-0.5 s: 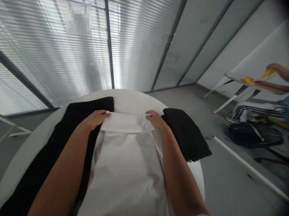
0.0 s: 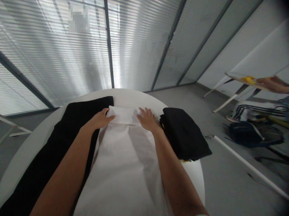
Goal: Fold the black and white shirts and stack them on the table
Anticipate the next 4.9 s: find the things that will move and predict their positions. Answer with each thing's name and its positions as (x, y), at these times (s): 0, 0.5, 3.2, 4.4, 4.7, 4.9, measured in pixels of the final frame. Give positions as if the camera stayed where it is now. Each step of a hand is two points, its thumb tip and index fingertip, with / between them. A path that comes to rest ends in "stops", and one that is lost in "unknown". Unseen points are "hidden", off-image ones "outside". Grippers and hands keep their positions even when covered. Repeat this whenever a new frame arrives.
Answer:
left hand: (115, 116)/(109, 109) (118, 114)/(115, 106) (111, 111)/(111, 108) (107, 102)/(109, 106) (107, 104)/(107, 110) (107, 105)/(108, 108)

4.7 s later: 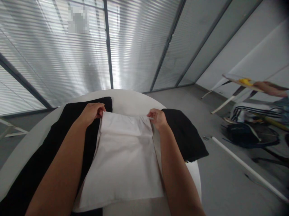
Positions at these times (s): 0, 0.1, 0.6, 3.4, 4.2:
left hand: (105, 105)/(104, 110) (105, 106)/(105, 109) (113, 110)/(112, 111) (103, 138)/(97, 119) (93, 144)/(93, 139)
right hand: (152, 111)/(151, 112) (151, 112)/(148, 112) (143, 115)/(143, 116) (150, 136)/(149, 123) (158, 140)/(158, 140)

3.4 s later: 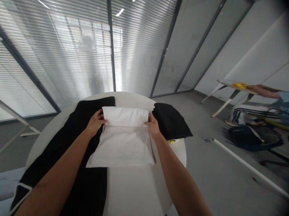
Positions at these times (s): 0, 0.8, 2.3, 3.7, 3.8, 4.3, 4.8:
left hand: (108, 121)/(103, 109) (101, 122)/(102, 119) (102, 125)/(105, 120) (98, 124)/(99, 118) (98, 123)/(98, 116) (117, 132)/(116, 123) (118, 132)/(117, 122)
right hand: (145, 122)/(145, 113) (150, 122)/(150, 122) (147, 124)/(143, 121) (146, 123)/(145, 120) (147, 123)/(147, 118) (130, 130)/(130, 123) (135, 124)/(139, 119)

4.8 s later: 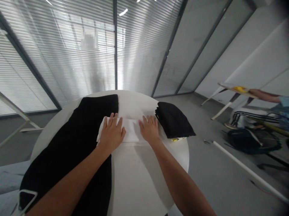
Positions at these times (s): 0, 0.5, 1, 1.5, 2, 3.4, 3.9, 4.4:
white shirt: (129, 131) (129, 131) (130, 140) (130, 143) (129, 148) (189, 106) (175, 121) (171, 121)
left hand: (124, 128)/(122, 119) (128, 132)/(128, 123) (127, 134)/(130, 129) (114, 125)/(114, 120) (115, 125)/(116, 121) (100, 122)/(98, 118) stops
right hand: (140, 122)/(143, 116) (134, 126)/(134, 120) (137, 128)/(143, 127) (137, 129)/(140, 133) (132, 129)/(134, 132) (194, 98)/(192, 101) (179, 112)/(184, 103) (172, 115)/(174, 110)

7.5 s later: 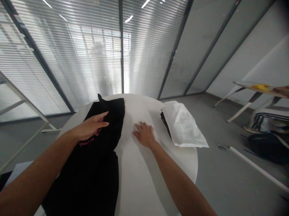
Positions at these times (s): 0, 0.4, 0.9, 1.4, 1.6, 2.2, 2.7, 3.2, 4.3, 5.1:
black shirt with pink lettering: (90, 155) (90, 156) (91, 158) (104, 157) (108, 157) (109, 155) (110, 155) (111, 156) (115, 152) (115, 149)
left hand: (110, 125)/(110, 112) (133, 136)/(136, 124) (124, 135)/(125, 133) (117, 137)/(116, 141) (123, 137)/(122, 141) (138, 137)/(138, 138) (127, 132)/(128, 128) (120, 127)/(119, 121) (120, 127)/(118, 123) (109, 122)/(110, 118)
right hand: (134, 132)/(135, 125) (136, 132)/(136, 126) (128, 138)/(125, 129) (154, 126)/(150, 128) (159, 126)/(154, 126) (155, 135)/(153, 131) (144, 131)/(146, 127) (141, 133)/(147, 132) (143, 111)/(142, 106) (142, 111)/(147, 108)

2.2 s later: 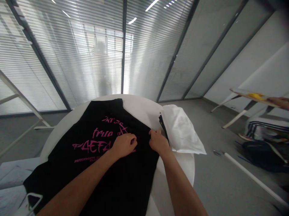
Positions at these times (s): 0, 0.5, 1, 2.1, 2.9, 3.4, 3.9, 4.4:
black shirt with pink lettering: (104, 157) (104, 157) (104, 158) (108, 154) (110, 150) stops
left hand: (135, 140)/(136, 141) (124, 134)/(125, 130) (117, 129)/(116, 122) (117, 129)/(116, 124) (106, 122)/(107, 118) (85, 117)/(82, 114) (103, 120)/(102, 114) (105, 121)/(103, 118)
right hand: (153, 138)/(151, 134) (142, 134)/(144, 130) (138, 136)/(145, 135) (142, 113)/(141, 108) (140, 113)/(146, 110) (143, 115)/(147, 111) (130, 117)/(133, 112) (140, 114)/(145, 110)

